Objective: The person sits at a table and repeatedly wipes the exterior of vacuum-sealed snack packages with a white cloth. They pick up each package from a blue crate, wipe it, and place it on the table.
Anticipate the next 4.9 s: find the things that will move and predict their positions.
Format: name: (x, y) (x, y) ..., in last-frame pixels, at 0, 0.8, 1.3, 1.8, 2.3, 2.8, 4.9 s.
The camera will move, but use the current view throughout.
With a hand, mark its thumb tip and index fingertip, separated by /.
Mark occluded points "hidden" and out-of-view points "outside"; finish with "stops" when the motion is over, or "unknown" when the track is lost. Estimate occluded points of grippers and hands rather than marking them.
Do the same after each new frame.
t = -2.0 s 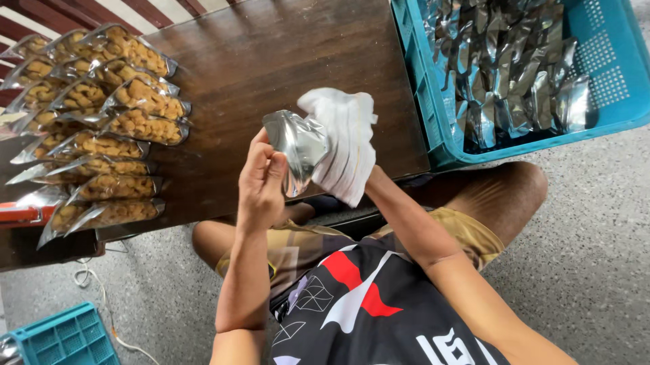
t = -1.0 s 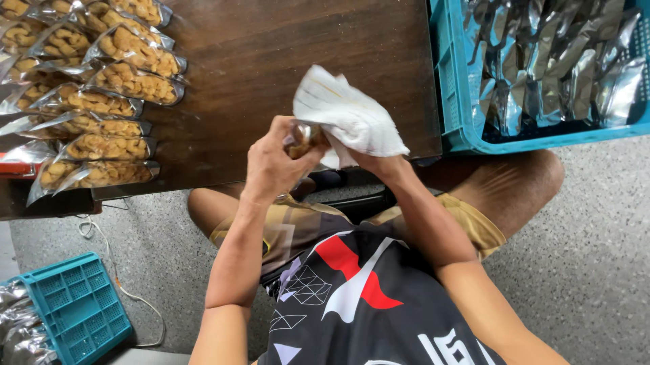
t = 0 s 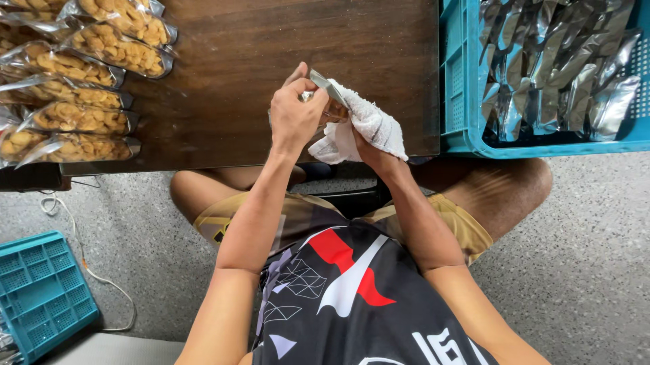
white cloth: (366, 124) (362, 130) (376, 120) (362, 116) (335, 97) (174, 65) (612, 62)
clear and silver snack pouch: (323, 101) (314, 117) (314, 124) (296, 123) (234, 110) (117, 84) (79, 116)
left hand: (324, 88)/(322, 90) (322, 85)/(318, 95) (347, 106)/(331, 110) (332, 100)/(326, 102) (295, 118)/(263, 95) (180, 77)/(153, 74) outside
right hand: (351, 116)/(346, 102) (340, 124)/(336, 98) (355, 112)/(352, 102) (343, 111)/(340, 112) (316, 105)/(318, 102) (175, 77)/(192, 86) (605, 72)/(586, 67)

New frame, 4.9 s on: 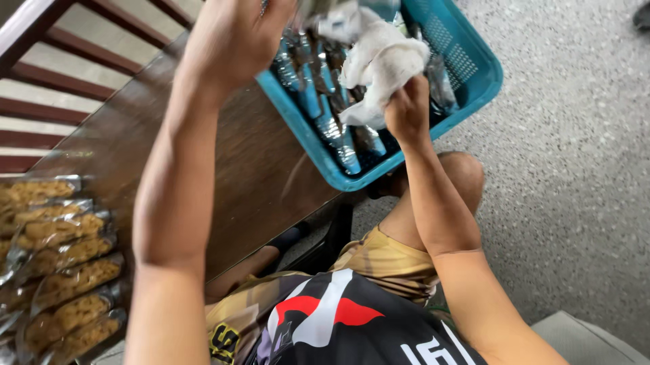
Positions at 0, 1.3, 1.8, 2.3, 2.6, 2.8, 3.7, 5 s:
white cloth: (381, 66) (242, 146) (264, 212) (245, 200) (256, 192) (271, 195) (277, 194) (258, 186)
clear and silver snack pouch: (320, 14) (168, 211) (179, 240) (194, 237) (212, 227) (221, 223) (223, 224) (196, 242)
left hand: outside/(278, 8) (198, 227)/(200, 232) (192, 224)/(184, 205) (227, 221)/(204, 215) (246, 219)/(228, 207) (255, 216)/(235, 201) (234, 190)/(238, 194) (227, 190)/(227, 190)
right hand: (380, 75)/(371, 77) (230, 207)/(223, 180) (252, 224)/(248, 218) (234, 211)/(224, 202) (247, 206)/(240, 199) (255, 202)/(249, 196) (273, 199)/(275, 199) (259, 211)/(249, 198)

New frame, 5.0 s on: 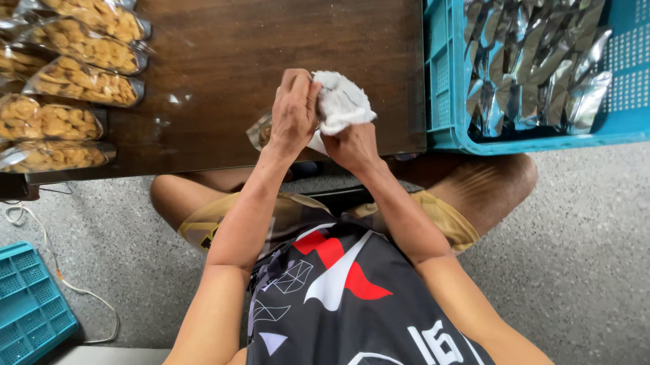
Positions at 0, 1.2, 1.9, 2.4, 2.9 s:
white cloth: (341, 101) (274, 95) (602, 66) (601, 79) (584, 63)
clear and silver snack pouch: (276, 127) (72, 130) (130, 92) (130, 92) hidden
left hand: (315, 87)/(310, 87) (30, 132)/(58, 135) (431, 2)/(431, 22) outside unknown
right hand: (326, 128)/(324, 109) (311, 125)/(292, 70) (639, 63)/outside (609, 84)/(634, 52) (531, 72)/(562, 40)

